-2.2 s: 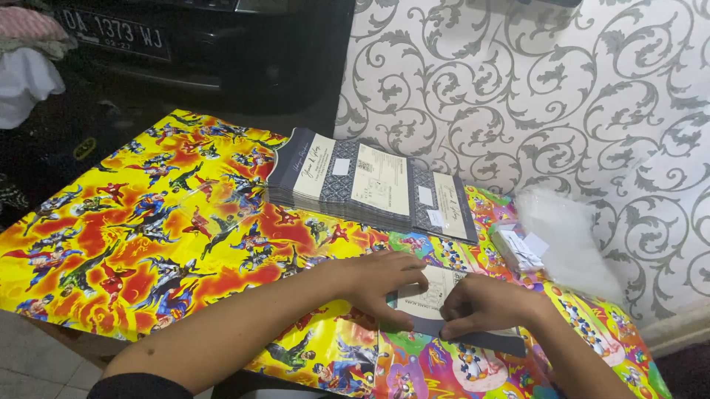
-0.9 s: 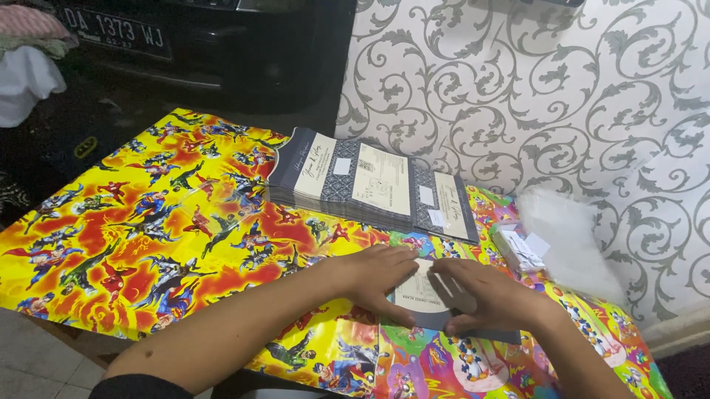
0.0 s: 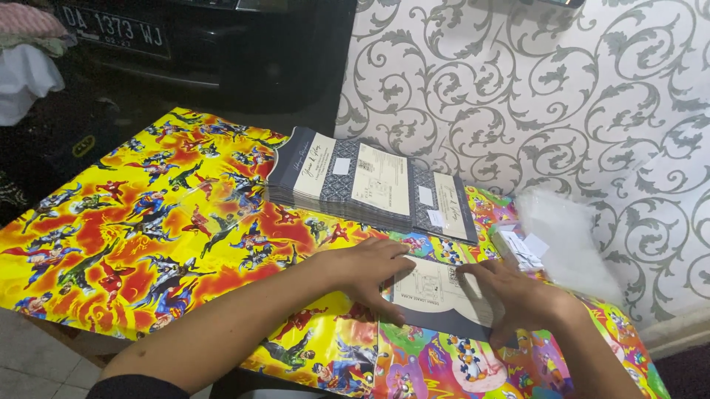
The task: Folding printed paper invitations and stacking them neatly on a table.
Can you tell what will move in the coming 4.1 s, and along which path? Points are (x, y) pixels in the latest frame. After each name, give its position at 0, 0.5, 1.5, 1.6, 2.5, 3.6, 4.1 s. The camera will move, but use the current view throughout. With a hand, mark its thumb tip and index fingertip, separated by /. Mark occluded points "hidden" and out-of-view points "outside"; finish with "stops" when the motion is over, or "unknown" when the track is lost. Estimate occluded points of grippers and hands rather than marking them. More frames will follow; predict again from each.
navy and cream invitation card: (442, 297) (448, 291) (432, 303) (431, 302) (431, 302) (422, 305) (423, 304)
left hand: (402, 322)/(412, 270) (398, 326)/(424, 238) (414, 308)/(418, 268) (414, 308)/(415, 267) (414, 298)/(407, 268) (406, 291)/(420, 262) (400, 274)/(378, 266)
right hand: (499, 346)/(460, 275) (470, 284)/(475, 254) (436, 298)/(434, 264) (434, 298)/(431, 264) (433, 285)/(419, 262) (434, 291)/(424, 264) (446, 294)/(427, 266)

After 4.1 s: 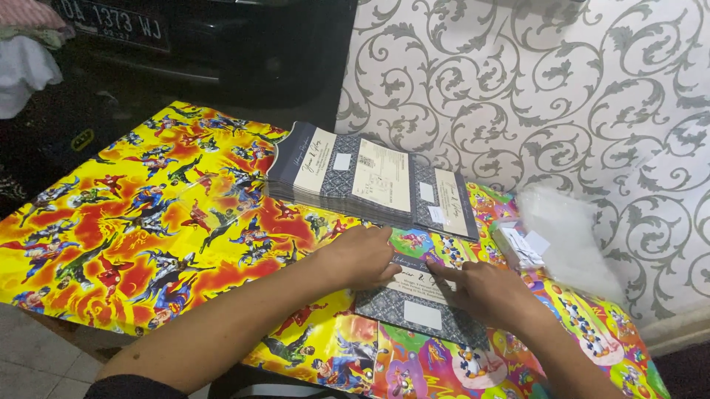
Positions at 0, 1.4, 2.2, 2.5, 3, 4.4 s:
navy and cream invitation card: (424, 300) (413, 277) (418, 278) (438, 288) (449, 290) (451, 286)
clear plastic sleeve: hidden hidden hidden hidden (309, 239) (369, 297)
left hand: (401, 270)/(379, 262) (402, 307)/(404, 253) (400, 309)/(407, 257) (410, 295)/(414, 265) (332, 254)/(306, 229) (377, 274)/(396, 264)
right hand: (447, 291)/(428, 262) (426, 307)/(420, 257) (446, 295)/(440, 255) (438, 321)/(429, 263) (444, 321)/(436, 264) (405, 296)/(387, 280)

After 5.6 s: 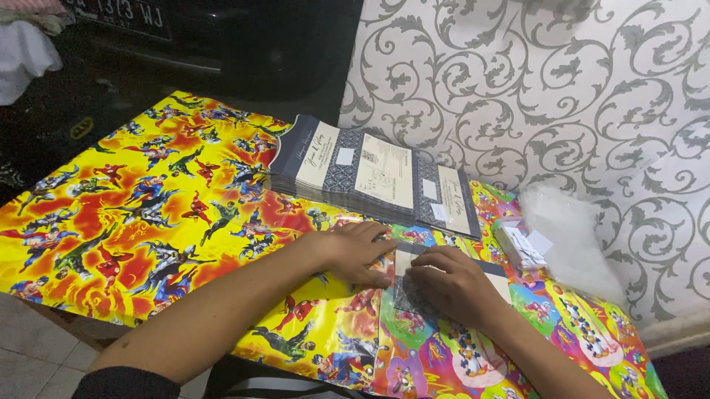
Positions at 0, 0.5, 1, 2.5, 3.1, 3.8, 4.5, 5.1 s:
navy and cream invitation card: (453, 285) (453, 284) (452, 286) (470, 312) (471, 313) (469, 316) (463, 308) (461, 302)
clear plastic sleeve: (346, 277) (346, 275) (349, 276) (356, 288) (354, 289) stops
left hand: (390, 284)/(399, 241) (399, 270)/(388, 243) (396, 283)/(391, 263) (406, 299)/(410, 272) (405, 307)/(411, 273) (413, 315)/(420, 268) (413, 315)/(422, 258) (408, 313)/(424, 254)
right hand: (414, 283)/(408, 272) (408, 290)/(398, 277) (409, 284)/(404, 265) (433, 280)/(425, 276) (432, 278)/(423, 274) (431, 281)/(418, 275) (434, 266)/(420, 262) (432, 262)/(423, 259)

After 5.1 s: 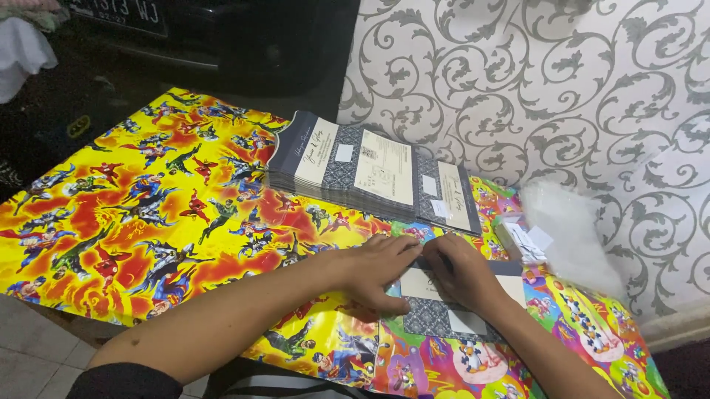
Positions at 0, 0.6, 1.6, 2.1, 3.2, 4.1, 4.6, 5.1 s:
navy and cream invitation card: (461, 299) (460, 298) (458, 299) (471, 314) (463, 312) (458, 304) (452, 300) (452, 296)
left hand: (409, 311)/(424, 251) (411, 316)/(422, 254) (388, 302)/(390, 254) (389, 299)/(386, 261) (406, 319)/(411, 273) (411, 323)/(417, 258) (414, 322)/(419, 259) (409, 296)/(413, 252)
right hand: (433, 259)/(423, 256) (434, 253)/(424, 251) (429, 255)/(419, 254) (435, 277)/(424, 275) (432, 272)/(420, 261) (435, 260)/(423, 253) (433, 256)/(424, 248) (436, 251)/(430, 245)

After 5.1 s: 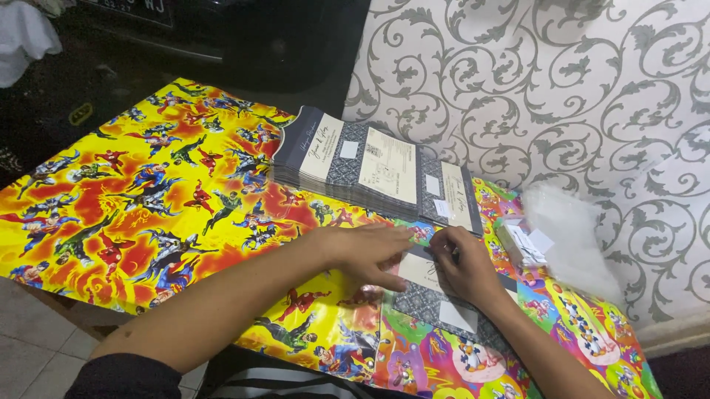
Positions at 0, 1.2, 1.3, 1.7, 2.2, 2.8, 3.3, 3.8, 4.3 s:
navy and cream invitation card: (453, 295) (450, 286) (450, 282) (432, 275) (427, 273) (397, 262) (392, 261) (394, 262) (378, 258)
clear plastic sleeve: (346, 273) (349, 265) (351, 261) (353, 259) (354, 259) (355, 256) stops
left hand: (411, 292)/(415, 250) (395, 294)/(407, 249) (393, 293)/(404, 246) (394, 290)/(406, 244) (393, 291)/(399, 245) (390, 286)/(395, 240) (394, 284)/(393, 240) (385, 288)/(387, 235) (385, 289)/(390, 235)
right hand: (437, 250)/(432, 243) (430, 264)/(430, 249) (429, 296)/(433, 262) (424, 297)/(419, 255) (439, 312)/(430, 251) (416, 287)/(411, 244) (435, 261)/(437, 244) (445, 259)/(449, 268) (440, 253)/(438, 267)

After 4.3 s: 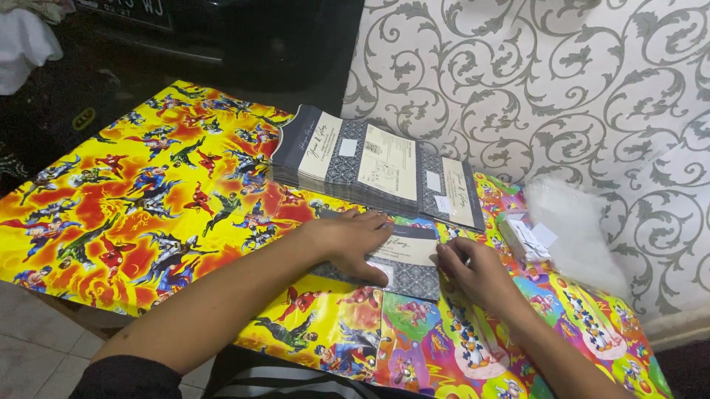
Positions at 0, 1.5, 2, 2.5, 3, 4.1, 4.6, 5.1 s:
navy and cream invitation card: (378, 256) (336, 247) (338, 248) stops
clear plastic sleeve: (359, 253) (340, 248) (342, 249) (345, 254) stops
small white paper slip: (544, 235) (544, 235) (539, 237) (535, 240) (537, 193) (415, 262) (406, 263) (399, 266)
left hand: (385, 286)/(390, 233) (388, 290)/(391, 236) (390, 289)/(412, 251) (409, 285)/(408, 267) (404, 270)/(400, 263) (404, 256)/(404, 254) (409, 253)/(405, 251) (412, 244)/(407, 245)
right hand: (441, 249)/(440, 264) (423, 272)/(406, 261) (540, 221)/(535, 223) (535, 244)/(532, 247) (552, 201)/(550, 197) (436, 261)/(426, 265) (431, 264)/(417, 262) (408, 278)/(397, 274)

